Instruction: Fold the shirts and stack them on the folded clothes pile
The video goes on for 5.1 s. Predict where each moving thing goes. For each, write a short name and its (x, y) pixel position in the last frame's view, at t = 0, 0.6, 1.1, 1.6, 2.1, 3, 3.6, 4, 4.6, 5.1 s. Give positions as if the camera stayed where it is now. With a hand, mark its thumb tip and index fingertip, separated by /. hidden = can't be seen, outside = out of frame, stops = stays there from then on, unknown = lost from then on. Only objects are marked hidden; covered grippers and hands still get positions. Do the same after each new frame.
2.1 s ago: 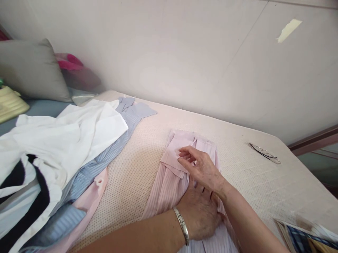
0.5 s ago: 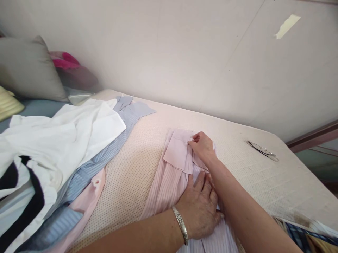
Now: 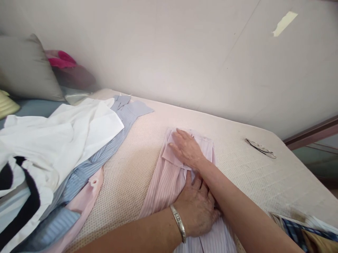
pink striped shirt: (172, 186) (172, 189) (176, 193) (195, 206) (196, 229) (191, 240) outside outside outside hidden
left hand: (226, 211)/(220, 183) (221, 212)/(220, 187) (208, 202)/(214, 184) (223, 161)/(218, 147) (222, 163)/(217, 148) (144, 245)/(154, 211) outside outside outside unknown
right hand: (172, 143)/(175, 134) (215, 232)/(218, 193) outside/(220, 215) outside/(218, 221) (226, 231)/(225, 192) outside/(222, 234) outside outside outside unknown

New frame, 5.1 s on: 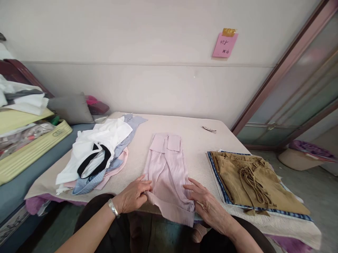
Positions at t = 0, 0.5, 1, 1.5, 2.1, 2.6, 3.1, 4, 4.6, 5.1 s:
pink striped shirt: (167, 177) (168, 158) (166, 157) (166, 158) (166, 157) (166, 155) (166, 154) (168, 166) stops
right hand: (195, 199)/(187, 202) (183, 145)/(184, 150) (178, 146)/(179, 146) (180, 146)/(180, 146) (171, 145)/(176, 139) (172, 153)/(175, 145) (179, 157)/(181, 152) (183, 157)/(184, 164) (186, 153)/(186, 157) (188, 155)/(190, 157)

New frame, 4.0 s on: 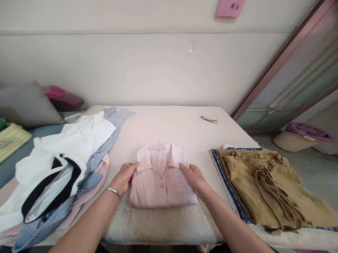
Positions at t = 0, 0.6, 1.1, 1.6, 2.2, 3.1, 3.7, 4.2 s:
pink striped shirt: (163, 178) (163, 178) (163, 178) (160, 178) (231, 184) (268, 185) (260, 184) (270, 180)
left hand: (142, 163)/(139, 169) (139, 158)/(138, 160) (136, 162)/(133, 163) (141, 165)/(138, 169) (217, 164)/(202, 150) (241, 167)/(234, 162) (252, 168)/(237, 153) (295, 198)/(276, 173)
right hand: (182, 164)/(183, 171) (185, 156)/(185, 160) (188, 158)/(190, 160) (181, 165)/(183, 167) (253, 157)/(246, 155) (305, 176)/(302, 173) (257, 158)/(260, 149) (277, 167)/(280, 154)

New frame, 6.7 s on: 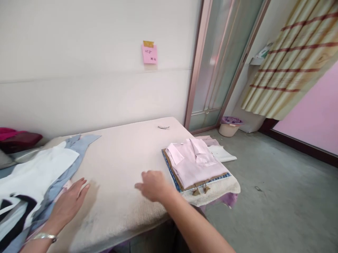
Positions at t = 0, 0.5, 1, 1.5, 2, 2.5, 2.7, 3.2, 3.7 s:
white blouse with black collar: (29, 183) (29, 183) (29, 183) (29, 183) (29, 183) (11, 188) (9, 191) (11, 188) (55, 186)
left hand: (89, 186)/(90, 180) (103, 189)/(97, 198) (104, 193)/(96, 201) (104, 194)/(95, 203) (103, 193)/(96, 201) (46, 191)/(40, 195) (43, 202)/(34, 204) (40, 194)/(39, 194) (91, 185)/(95, 187)

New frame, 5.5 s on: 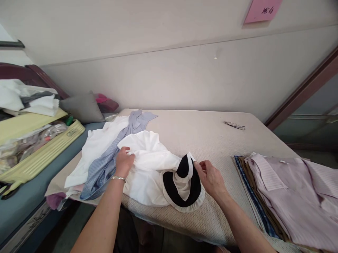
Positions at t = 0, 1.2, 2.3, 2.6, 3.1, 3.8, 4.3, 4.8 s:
white blouse with black collar: (156, 172) (158, 172) (161, 163) (162, 162) (165, 162) (165, 161) stops
left hand: (135, 153)/(131, 147) (165, 164)/(163, 166) (182, 186)/(182, 177) (173, 182)/(178, 176) (174, 175)/(177, 174) (170, 170)/(171, 168) (164, 163)/(164, 164) (170, 167)/(171, 167)
right hand: (195, 162)/(198, 166) (171, 196)/(175, 198) (181, 173)/(182, 176) (179, 176)/(183, 184) (187, 175)/(181, 168) (193, 168)/(194, 174) (196, 163)/(192, 169) (187, 171)/(186, 166)

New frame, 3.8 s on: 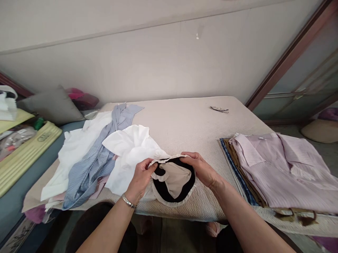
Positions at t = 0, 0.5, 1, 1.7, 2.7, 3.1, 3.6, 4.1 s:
white blouse with black collar: (140, 158) (140, 155) (140, 156) (135, 159) (136, 161) (135, 161) (140, 163) outside
left hand: (158, 163)/(159, 161) (151, 156)/(152, 158) (158, 160)/(159, 160) (155, 168)/(162, 161) (121, 148)/(118, 143) (123, 148)/(121, 143) (123, 149)/(121, 143) outside/(26, 164)
right hand: (180, 158)/(182, 163) (182, 152)/(180, 159) (175, 161)/(174, 157) (176, 174)/(171, 177) (174, 162)/(177, 170) (150, 196)/(163, 185) (174, 164)/(176, 165) (228, 180)/(227, 185)

